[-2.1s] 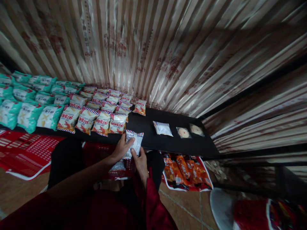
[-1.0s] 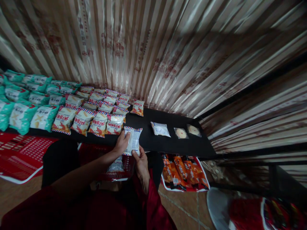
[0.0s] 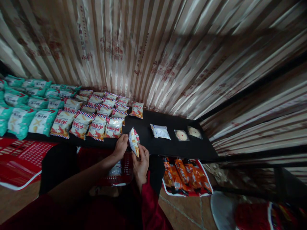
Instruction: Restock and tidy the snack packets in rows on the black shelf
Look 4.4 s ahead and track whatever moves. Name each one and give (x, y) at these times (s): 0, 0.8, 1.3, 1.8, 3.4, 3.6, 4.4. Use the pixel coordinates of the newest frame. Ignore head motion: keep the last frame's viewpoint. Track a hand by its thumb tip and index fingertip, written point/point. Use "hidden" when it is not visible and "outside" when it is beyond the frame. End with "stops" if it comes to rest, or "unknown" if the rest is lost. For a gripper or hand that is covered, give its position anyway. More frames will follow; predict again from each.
red and white snack packet with striped edges: (134, 142) (134, 140) (132, 138) (136, 142) (135, 130) stops
red and white snack packet with striped edges: (137, 111) (137, 111) (137, 111) (137, 111) hidden (135, 104) (135, 105)
left hand: (128, 134)/(129, 139) (135, 138)/(131, 140) (132, 134)/(130, 135) (136, 136)/(136, 137) (132, 133)/(130, 128) stops
right hand: (135, 152)/(137, 144) (134, 157)/(132, 145) (133, 154)/(132, 146) (141, 137)/(138, 138) unknown

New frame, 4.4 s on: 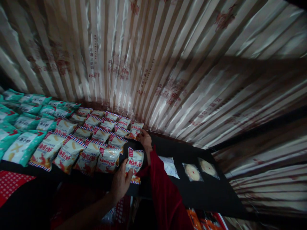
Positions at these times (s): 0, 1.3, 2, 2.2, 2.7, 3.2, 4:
red and white snack packet with striped edges: (134, 163) (133, 159) (138, 149) (139, 147) (137, 140) (136, 138) (135, 138)
left hand: (130, 169)/(129, 160) (128, 166)/(127, 158) (132, 164)/(131, 153) (133, 166)/(134, 154) (132, 162)/(134, 150) stops
right hand: (140, 135)/(140, 130) (143, 169)/(146, 161) (141, 159)/(140, 157) (141, 155)/(140, 154) (140, 148)/(138, 149) unknown

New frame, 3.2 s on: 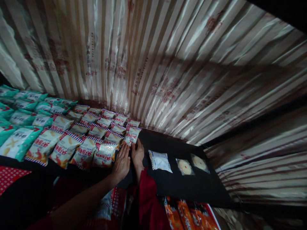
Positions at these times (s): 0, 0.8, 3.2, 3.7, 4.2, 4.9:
red and white snack packet with striped edges: (105, 207) (105, 207) (104, 192) (107, 192) (104, 195) (97, 203)

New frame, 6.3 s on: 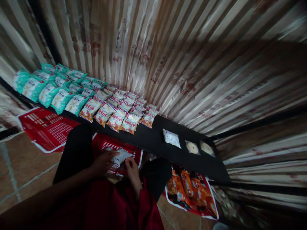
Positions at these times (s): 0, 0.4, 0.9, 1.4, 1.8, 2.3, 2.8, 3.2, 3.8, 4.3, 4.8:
red and white snack packet with striped edges: (121, 157) (125, 155) (129, 156) (130, 152) (129, 154) (126, 154) (125, 156) (123, 156) (123, 158) (120, 158) (119, 159)
left hand: (110, 163)/(119, 155) (110, 160)/(121, 153) (114, 161)/(127, 152) (121, 153)/(123, 145) (127, 154)/(127, 154) (126, 153)/(123, 153) (125, 151)/(123, 151) (120, 148)/(122, 149) (117, 148)/(120, 151) (115, 149)/(114, 148) (114, 149)/(114, 150)
right hand: (126, 159)/(125, 163) (131, 158)/(128, 163) (135, 154)/(131, 154) (137, 154)/(136, 152) (135, 153)/(133, 150) (132, 152)/(130, 150) (127, 155)/(128, 151) (124, 154)/(125, 150) (123, 153)/(123, 151) (120, 153)/(120, 152) (119, 154)/(119, 153)

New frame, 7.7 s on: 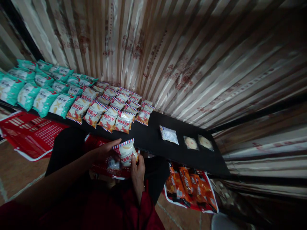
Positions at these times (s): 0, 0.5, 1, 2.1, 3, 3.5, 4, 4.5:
red and white snack packet with striped edges: (126, 153) (134, 149) (138, 147) (146, 131) (145, 119) stops
left hand: (123, 141)/(125, 150) (136, 149)/(136, 146) (138, 146)/(136, 143) (140, 138)/(138, 129) (138, 137)/(144, 128) stops
right hand: (135, 156)/(133, 154) (141, 152)/(137, 154) (144, 152)/(141, 150) (147, 135)/(147, 135) (146, 125)/(147, 124) (147, 123)/(149, 121) (146, 123)/(150, 119) (146, 121)/(150, 117)

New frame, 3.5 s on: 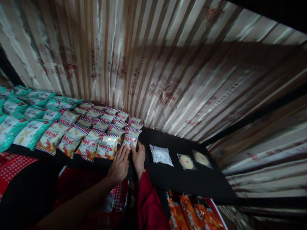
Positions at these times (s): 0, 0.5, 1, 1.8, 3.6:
right hand: (132, 144)/(136, 141) (131, 144)/(137, 138) (131, 141)/(137, 136) (143, 132)/(138, 129) unknown

